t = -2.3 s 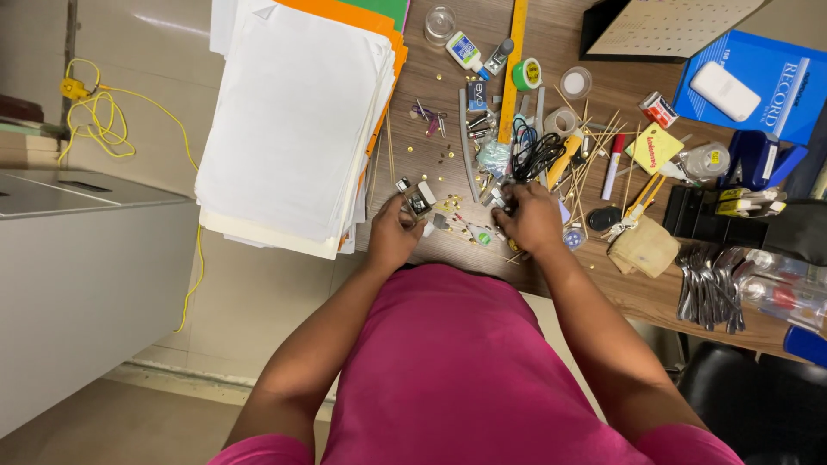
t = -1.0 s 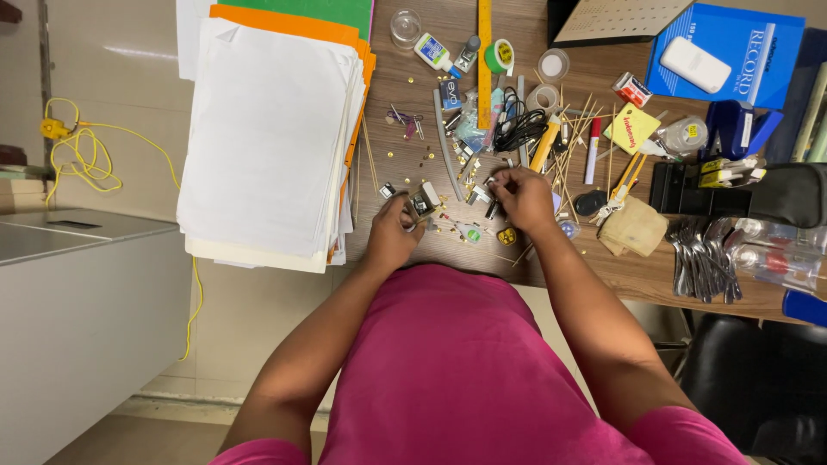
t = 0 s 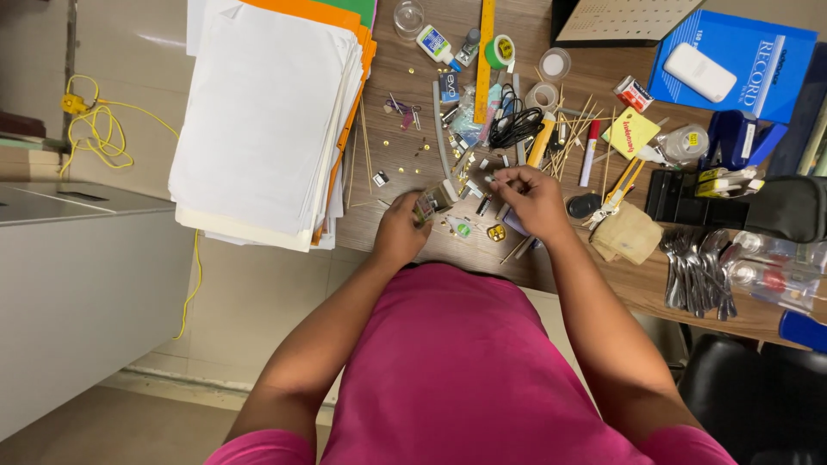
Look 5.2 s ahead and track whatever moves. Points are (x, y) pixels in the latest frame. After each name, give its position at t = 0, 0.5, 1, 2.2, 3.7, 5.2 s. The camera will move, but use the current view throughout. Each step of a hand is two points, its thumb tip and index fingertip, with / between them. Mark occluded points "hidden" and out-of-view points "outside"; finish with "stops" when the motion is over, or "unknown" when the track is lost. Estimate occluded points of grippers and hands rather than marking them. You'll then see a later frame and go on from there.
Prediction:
small open staple box: (434, 200) (459, 201) (444, 217) (436, 182) (438, 207) (418, 186)
left hand: (431, 224)/(424, 194) (455, 225)/(447, 196) (446, 233)/(436, 205) (444, 199)/(432, 168) (431, 220)/(431, 189) (427, 211)/(415, 183)
right hand: (497, 188)/(497, 177) (511, 184)/(503, 171) (487, 184)/(494, 173) (517, 174)/(519, 163) (507, 188)/(507, 180) (474, 198)/(469, 179)

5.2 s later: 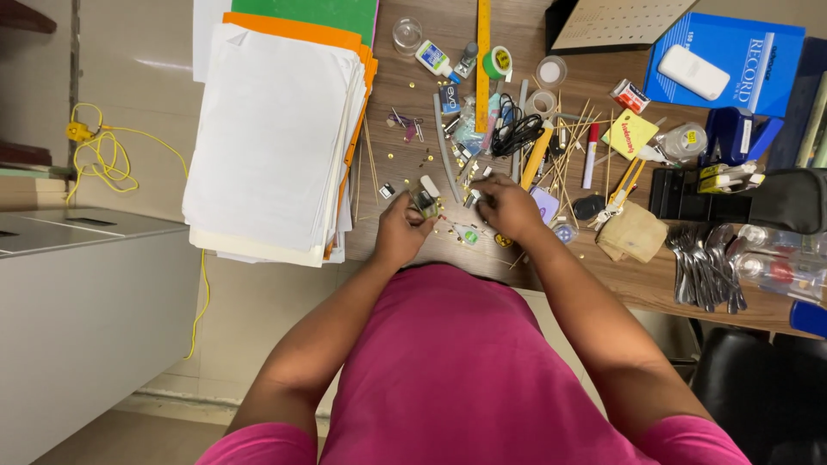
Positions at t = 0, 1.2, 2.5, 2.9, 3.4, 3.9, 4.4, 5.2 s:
small open staple box: (425, 196) (441, 202) (432, 210) (444, 208) (445, 208) (439, 209) (432, 207) (445, 209)
left hand: (434, 220)/(421, 194) (440, 224)/(428, 195) (438, 227)/(424, 198) (441, 229)/(431, 201) (444, 228)/(434, 202) (450, 229)/(437, 199) (434, 227)/(420, 199) (444, 229)/(435, 201)
right hand: (480, 206)/(474, 187) (489, 211)/(500, 196) (489, 206)/(497, 200) (477, 209)/(482, 205) (463, 216)/(468, 210) (502, 186)/(499, 178) (472, 211)/(479, 196) (486, 188)/(484, 169)

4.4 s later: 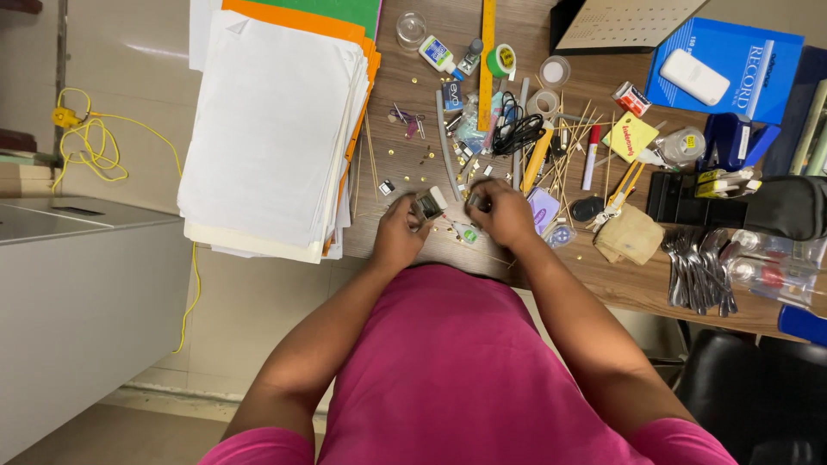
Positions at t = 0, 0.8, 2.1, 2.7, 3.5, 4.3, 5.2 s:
small open staple box: (430, 204) (444, 206) (457, 199) (454, 199) (458, 202) (466, 215) (452, 214)
left hand: (432, 224)/(419, 195) (442, 226)/(434, 198) (447, 220)/(444, 193) (444, 221)/(441, 190) (448, 222)/(446, 192) (456, 230)/(456, 203) (450, 230)/(445, 201)
right hand: (470, 209)/(478, 193) (487, 185)/(485, 166) (494, 204)/(501, 188) (485, 211)/(492, 201) (506, 212)/(507, 204) (502, 222)/(507, 206) (481, 238)/(472, 223)

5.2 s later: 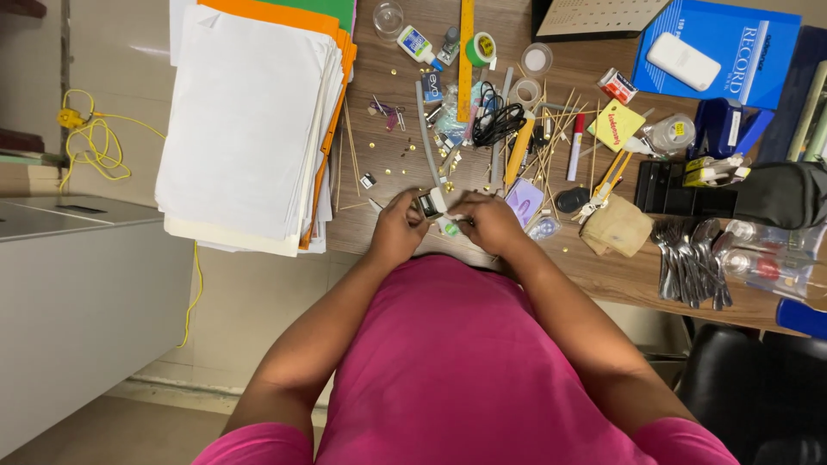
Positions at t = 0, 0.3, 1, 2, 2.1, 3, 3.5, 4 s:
small open staple box: (430, 204) (422, 199) (431, 202) (405, 201) (401, 204) (420, 201) (426, 198) (403, 172)
small strip of staples: hidden hidden hidden (447, 180) (447, 178) (452, 189) (431, 198) hidden
left hand: (429, 221)/(423, 191) (420, 220)/(412, 190) (419, 216)/(421, 186) (399, 216)/(396, 187) (395, 218)/(393, 189) (408, 219)/(402, 190) (423, 215)/(418, 187) (418, 196)/(406, 176)
right hand: (460, 228)/(452, 213) (457, 231)/(450, 217) (459, 218)/(467, 206) (454, 191)/(454, 183) (450, 185)/(454, 177) (459, 198)/(460, 186) (436, 206)/(436, 195) (469, 161)/(472, 154)

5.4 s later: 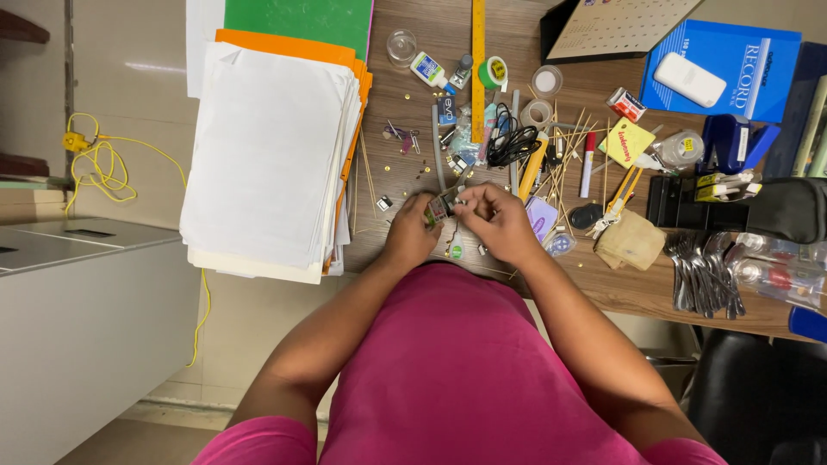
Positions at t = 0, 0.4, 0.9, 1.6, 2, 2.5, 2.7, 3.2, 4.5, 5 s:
small open staple box: (442, 205) (430, 206) (423, 200) (436, 198) (439, 201) (439, 202) (440, 201) (446, 204) (460, 213) (468, 216)
blue face mask in clear wrapper: (465, 142) (467, 146) (496, 131) (542, 155) (513, 144) (592, 138) (645, 152) (608, 178) stops
yellow ruler: (478, 70) (478, 70) (482, 64) (492, 59) stops
coiled black cable: (510, 142) (510, 142) (529, 130) (546, 141) (557, 148) stops
left hand: (441, 226)/(434, 201) (428, 226)/(418, 198) (424, 222)/(411, 193) (434, 223)/(426, 193) (438, 226)/(430, 196) (439, 226)/(429, 198) (440, 225)/(432, 197) (447, 229)/(441, 200) (451, 230)/(448, 203) (460, 234)/(456, 208)
right hand: (459, 212)/(462, 201) (461, 167)/(478, 141) (504, 142)/(509, 143) (562, 176)/(563, 185) (543, 166)/(539, 177) (609, 170)/(602, 169) (649, 188)/(643, 191) (567, 224)/(575, 231) (497, 212)/(504, 209) (488, 232)/(496, 210)

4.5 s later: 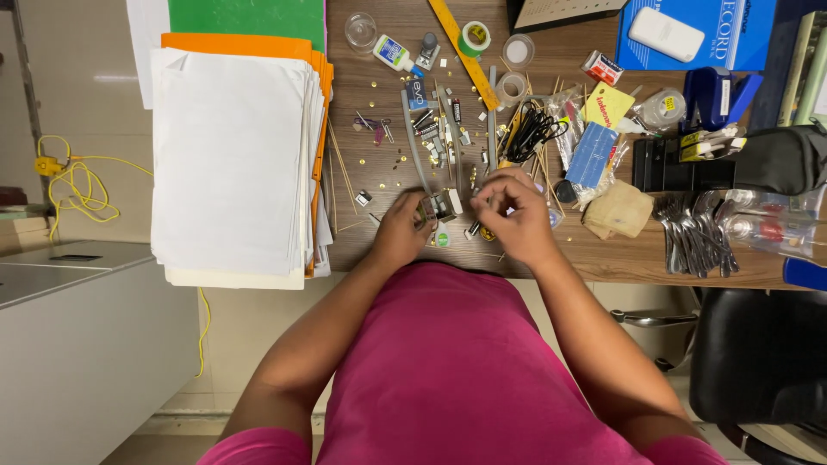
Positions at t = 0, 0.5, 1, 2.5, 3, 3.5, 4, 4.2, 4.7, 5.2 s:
left hand: (434, 224)/(427, 197) (444, 227)/(436, 201) (454, 224)/(442, 202) (426, 224)/(419, 193) (421, 224)/(416, 197) (426, 223)/(423, 197) (423, 227)/(418, 203) (425, 229)/(419, 203) (439, 227)/(430, 206) (426, 229)/(417, 203)
right hand: (476, 203)/(482, 199) (466, 225)/(473, 202) (506, 176)/(504, 165) (474, 192)/(480, 180) (481, 192)/(485, 193) (480, 191)/(473, 192) (480, 206)/(480, 194) (481, 206)/(484, 197) (463, 212)/(457, 189) (491, 187)/(491, 174)

